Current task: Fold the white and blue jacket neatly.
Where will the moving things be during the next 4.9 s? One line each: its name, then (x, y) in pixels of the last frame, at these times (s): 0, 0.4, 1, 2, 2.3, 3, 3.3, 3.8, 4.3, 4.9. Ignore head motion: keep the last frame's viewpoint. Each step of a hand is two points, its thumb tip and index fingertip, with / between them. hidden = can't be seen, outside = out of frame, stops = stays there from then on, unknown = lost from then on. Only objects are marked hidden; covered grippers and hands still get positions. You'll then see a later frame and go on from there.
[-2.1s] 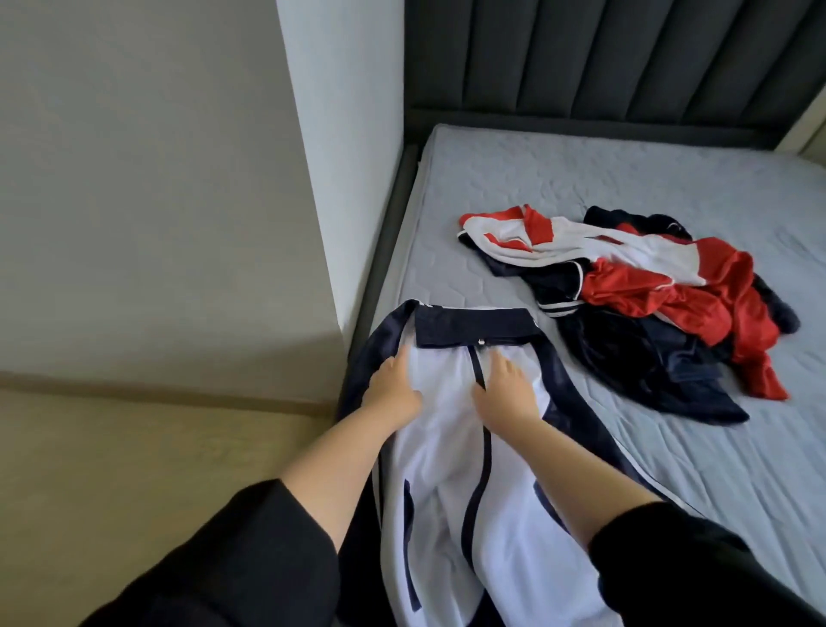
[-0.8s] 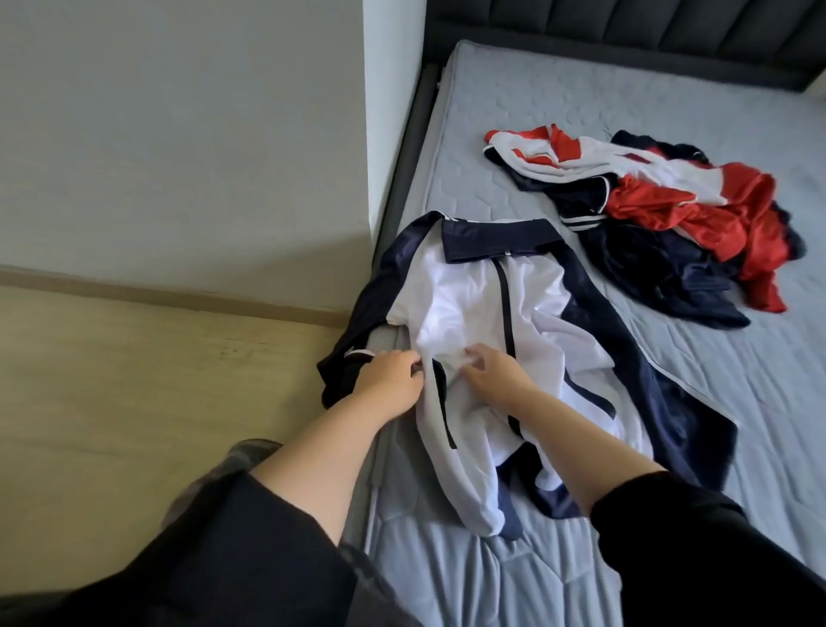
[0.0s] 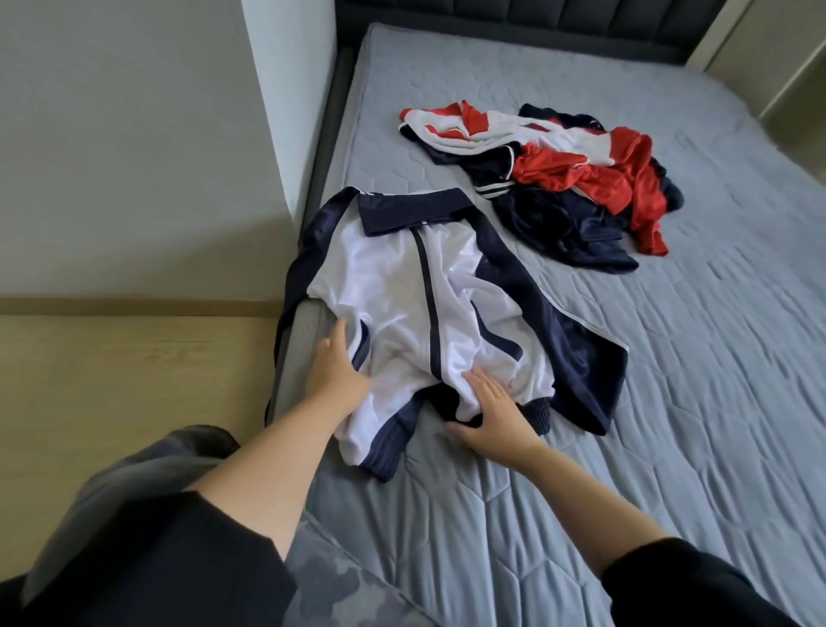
white and navy zip jacket: (432, 323) (434, 321) (434, 325) (437, 318) (436, 314) (444, 341) (442, 342) (437, 329) (439, 323) (450, 349)
left hand: (364, 375)/(343, 318) (437, 396)/(442, 338) (430, 392)/(438, 335) (373, 376)/(397, 366) (379, 404)/(396, 365) (430, 494)/(420, 476) (431, 502)/(434, 453) (380, 419)/(385, 417) (394, 409)/(414, 407) (417, 450)/(436, 439)
right hand: (446, 422)/(462, 373) (551, 379)/(580, 368) (662, 318)/(707, 281) (539, 371)/(538, 355) (478, 445)/(470, 401) (496, 435)/(482, 438) (584, 455)/(565, 400) (582, 414)/(559, 399) (610, 410)/(594, 405) (608, 439)/(598, 427)

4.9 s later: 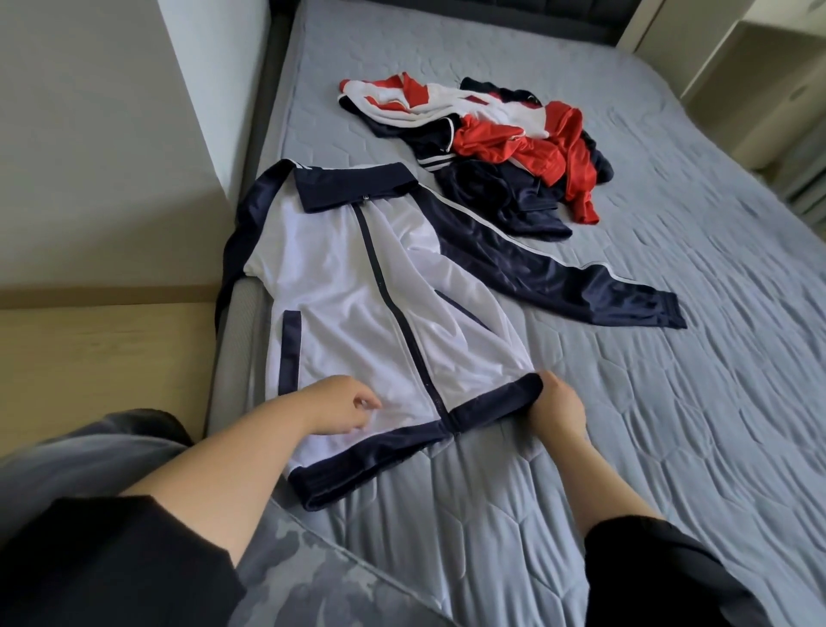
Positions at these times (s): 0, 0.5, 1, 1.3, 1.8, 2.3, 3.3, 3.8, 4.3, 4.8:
white and navy zip jacket: (394, 317) (395, 315) (394, 316) (397, 318) (398, 322) (399, 324) (401, 342) (408, 342) (393, 324) (393, 337)
left hand: (364, 415)/(383, 404) (328, 371)/(334, 334) (324, 377)/(319, 338) (321, 377)/(307, 339) (292, 355)/(257, 366) (291, 335)/(272, 311) (365, 308)/(346, 272) (343, 317)/(339, 287) (285, 346)/(264, 346) (294, 412)/(302, 399)
right hand: (544, 392)/(536, 382) (526, 351)/(534, 371) (546, 369)/(534, 371) (567, 375)/(562, 381) (529, 379)/(537, 398) (525, 342)/(525, 330) (517, 210)/(519, 230) (475, 264)/(486, 245) (337, 319)/(337, 295) (371, 340)/(374, 314)

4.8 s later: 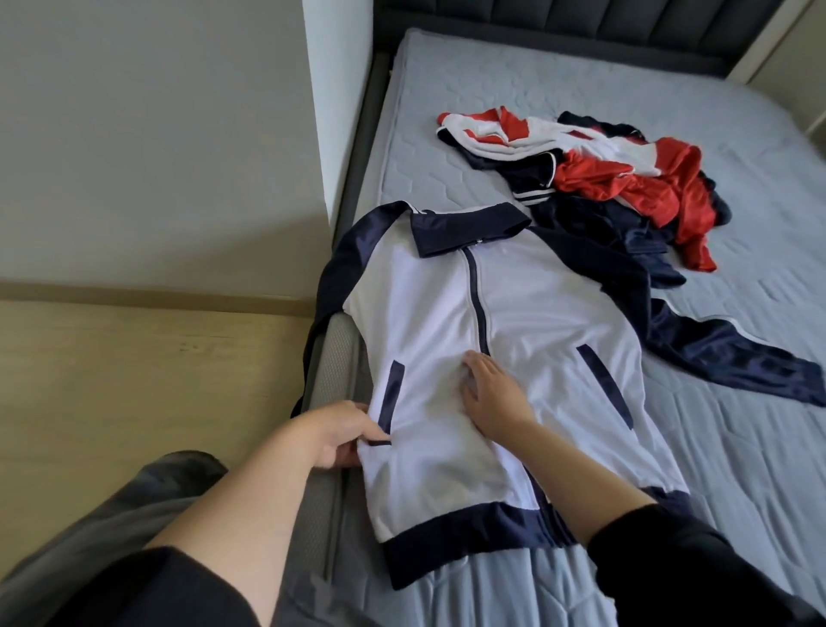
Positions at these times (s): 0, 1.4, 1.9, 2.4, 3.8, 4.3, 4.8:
white and navy zip jacket: (493, 381) (485, 371) (486, 375) (488, 375) (486, 369) stops
left hand: (386, 448)/(393, 435) (361, 357)/(361, 370) (354, 381)/(352, 385) (364, 443)/(367, 429) (315, 325)/(332, 332) (292, 277)/(312, 280) (262, 267)/(268, 260)
right hand: (464, 380)/(468, 352) (429, 349)/(443, 323) (431, 351)/(443, 324) (433, 356)/(442, 328) (398, 320)/(422, 294) stops

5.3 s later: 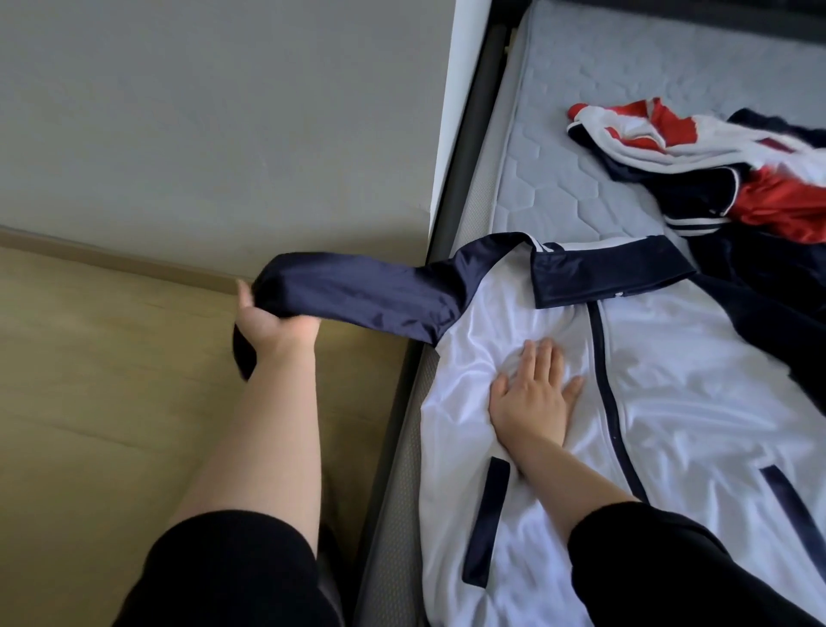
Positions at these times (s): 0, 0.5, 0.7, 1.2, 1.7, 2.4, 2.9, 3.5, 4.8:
white and navy zip jacket: (623, 465) (631, 473) (633, 474) (643, 505) (638, 499) (644, 509) (645, 513) (637, 493) (629, 459)
left hand: (258, 274)/(283, 260) (478, 318)/(450, 282) (492, 466)/(533, 425) (496, 441)/(522, 418) (481, 443)/(490, 446) (497, 437)/(500, 425) (552, 474)/(556, 467) (509, 415)/(501, 404) (450, 356)/(450, 364)
right hand: (505, 375)/(534, 341) (553, 335)/(536, 345) (721, 341)/(666, 336) (661, 467)/(657, 466) (770, 516)/(765, 491) outside (814, 561)/(824, 603) (617, 435)/(639, 400) (527, 267)/(532, 256)

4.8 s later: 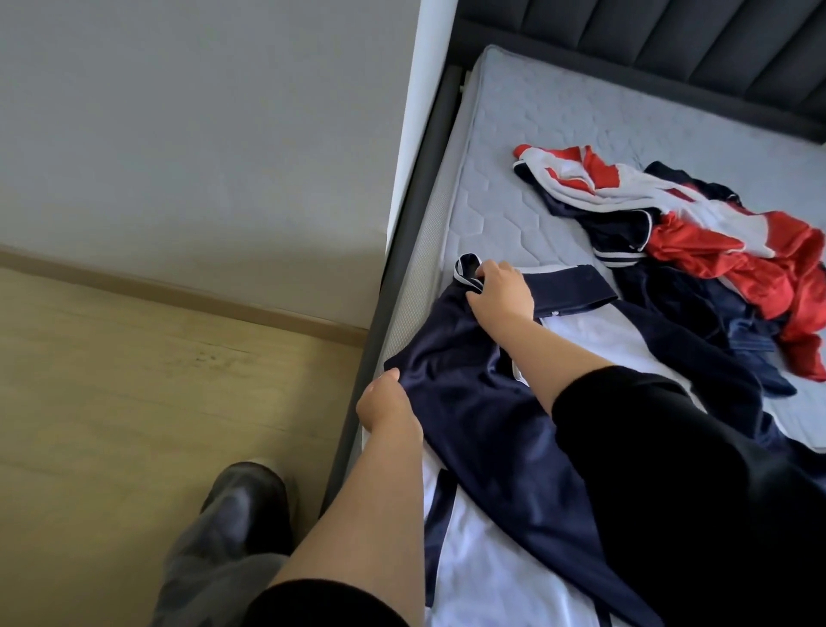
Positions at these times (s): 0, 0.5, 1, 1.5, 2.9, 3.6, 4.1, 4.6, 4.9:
white and navy zip jacket: (561, 465) (560, 462) (557, 462) (558, 459) (559, 499) (579, 517) (582, 514) (579, 505) (571, 502)
left hand: (403, 371)/(402, 379) (403, 373)/(403, 374) (395, 371)/(400, 371) (411, 370)/(412, 371) (586, 577)/(599, 520) (516, 453)/(544, 468) (535, 560)/(567, 551) (542, 557)/(562, 549) (526, 516)/(529, 518)
right hand: (475, 289)/(480, 279) (465, 284)/(471, 282) (479, 274)/(489, 280) (499, 292)/(502, 327) (707, 552)/(735, 611) (669, 508)/(654, 469) (629, 511)/(628, 510) (632, 478)/(639, 491) (610, 532)/(602, 526)

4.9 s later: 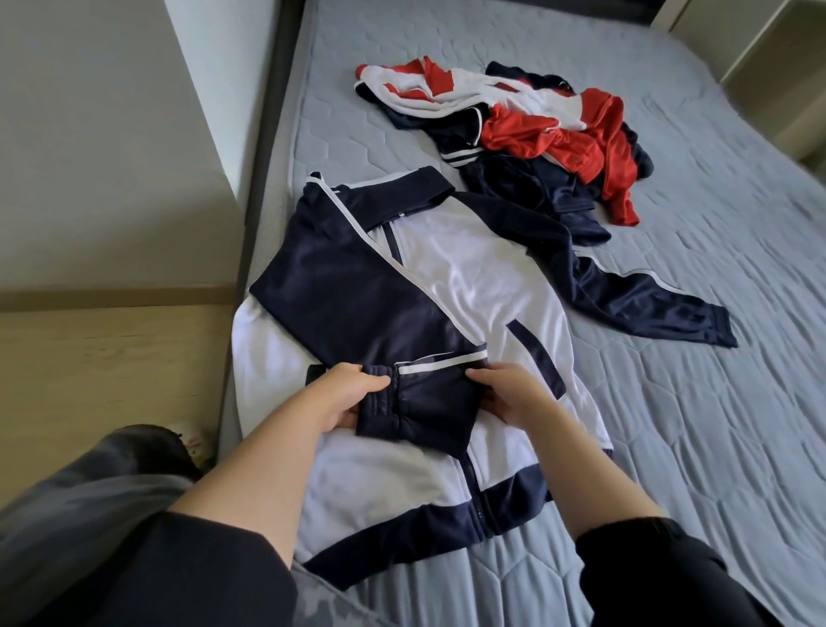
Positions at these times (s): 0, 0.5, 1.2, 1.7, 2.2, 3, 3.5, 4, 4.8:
white and navy zip jacket: (426, 359) (425, 359) (426, 358) (424, 358) (424, 360) (425, 357) (422, 354) (444, 356) (432, 361)
left hand: (389, 380)/(392, 380) (405, 388)/(413, 368) (363, 388)/(363, 387) (317, 374)/(315, 371) (400, 392)/(398, 347) (425, 370)/(419, 322) (466, 349)/(471, 309) (427, 328)/(440, 307) (406, 339)/(412, 338)
right hand: (463, 374)/(457, 372) (455, 370)/(458, 349) (453, 373)/(474, 339) (447, 351)/(445, 373) (434, 361)/(439, 326) (477, 348)/(477, 329) (601, 309)/(590, 320) (541, 263)/(518, 267) (485, 295)/(493, 300)

